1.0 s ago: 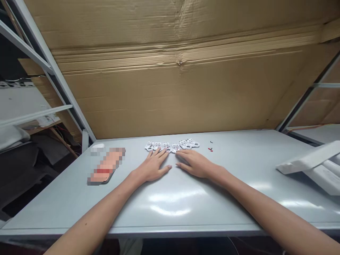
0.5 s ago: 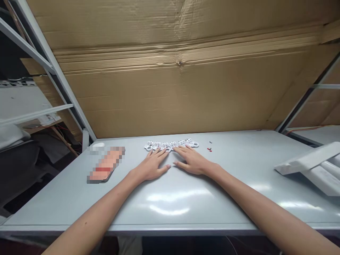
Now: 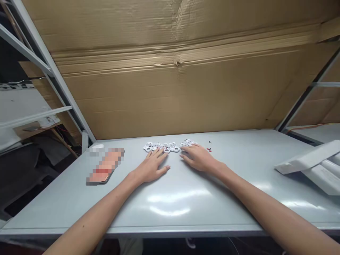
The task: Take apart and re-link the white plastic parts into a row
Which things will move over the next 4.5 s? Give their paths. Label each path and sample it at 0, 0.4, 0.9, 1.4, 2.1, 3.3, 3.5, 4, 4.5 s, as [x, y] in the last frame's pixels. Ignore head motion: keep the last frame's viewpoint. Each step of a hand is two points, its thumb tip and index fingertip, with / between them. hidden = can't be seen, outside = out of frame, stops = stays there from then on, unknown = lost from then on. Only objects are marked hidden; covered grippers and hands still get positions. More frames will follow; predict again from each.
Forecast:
white plastic ring part: [184, 145] [185, 148] [174, 160] stops
small red pin: [209, 149] [209, 149] [209, 149] [209, 149] [206, 144] [180, 148] [180, 148] [178, 150] hidden
right hand: [182, 155]/[179, 153] [186, 153]/[182, 149] [177, 166]/[170, 155] [210, 149]/[210, 150] [210, 147]/[209, 150] [180, 151]/[178, 149] [181, 150]/[179, 149] [178, 151]/[177, 152] [179, 159]/[175, 161]

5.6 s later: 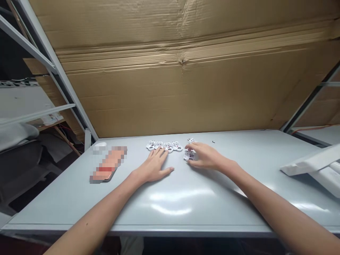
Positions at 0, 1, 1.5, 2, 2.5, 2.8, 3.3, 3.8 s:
white plastic ring part: [189, 154] [186, 145] stops
right hand: [189, 160]/[184, 153] [182, 158]/[181, 148] [183, 156]/[181, 148] [184, 156]/[181, 150] [184, 156]/[181, 150] [183, 159]/[178, 151] [180, 163]/[175, 151] [196, 148]/[191, 142]

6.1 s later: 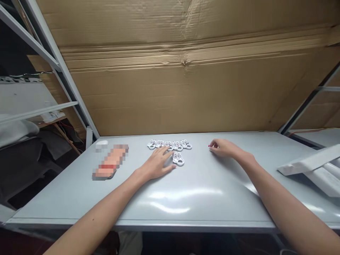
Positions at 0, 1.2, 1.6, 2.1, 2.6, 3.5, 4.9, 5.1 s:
small red pin: hidden [200, 148] [197, 149] [196, 145] [186, 147] [185, 147] [180, 155] hidden

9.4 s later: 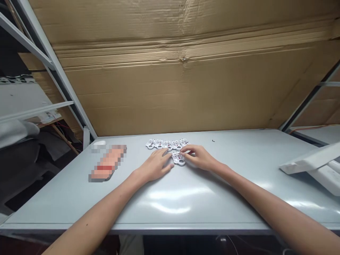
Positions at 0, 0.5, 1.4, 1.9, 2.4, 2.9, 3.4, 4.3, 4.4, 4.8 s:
white plastic ring part: [178, 159] [179, 159] [199, 142] [194, 141] stops
left hand: [173, 164]/[173, 156] [173, 164]/[174, 156] [159, 153]/[156, 144] [160, 154]/[158, 143] [166, 154]/[163, 145] unknown
right hand: [182, 153]/[179, 156] [183, 153]/[180, 156] [196, 143]/[193, 137] [192, 146]/[189, 138] [184, 155]/[185, 145] [178, 160]/[179, 148] stops

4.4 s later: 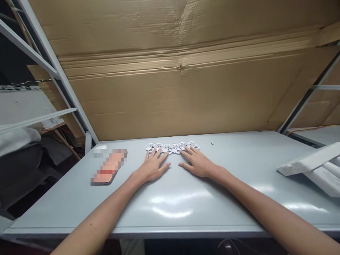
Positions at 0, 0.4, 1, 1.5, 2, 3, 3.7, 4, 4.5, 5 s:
white plastic ring part: [151, 147] [151, 147] [151, 147] [151, 147] [151, 147] [151, 147] [151, 148] [150, 147] [151, 149] [172, 163]
left hand: [171, 163]/[168, 153] [171, 163]/[168, 153] [171, 164]/[168, 153] [170, 164]/[168, 153] [170, 164]/[168, 153] [170, 164]/[168, 153] [152, 151]/[152, 142] [151, 151]/[151, 142] [152, 151]/[153, 144] [177, 169]/[172, 152]
right hand: [179, 164]/[179, 151] [179, 164]/[179, 152] [179, 164]/[179, 152] [179, 164]/[179, 152] [179, 164]/[179, 151] [179, 164]/[179, 152] [179, 164]/[179, 151] [179, 164]/[178, 151] [178, 164]/[178, 150] [183, 155]/[177, 154]

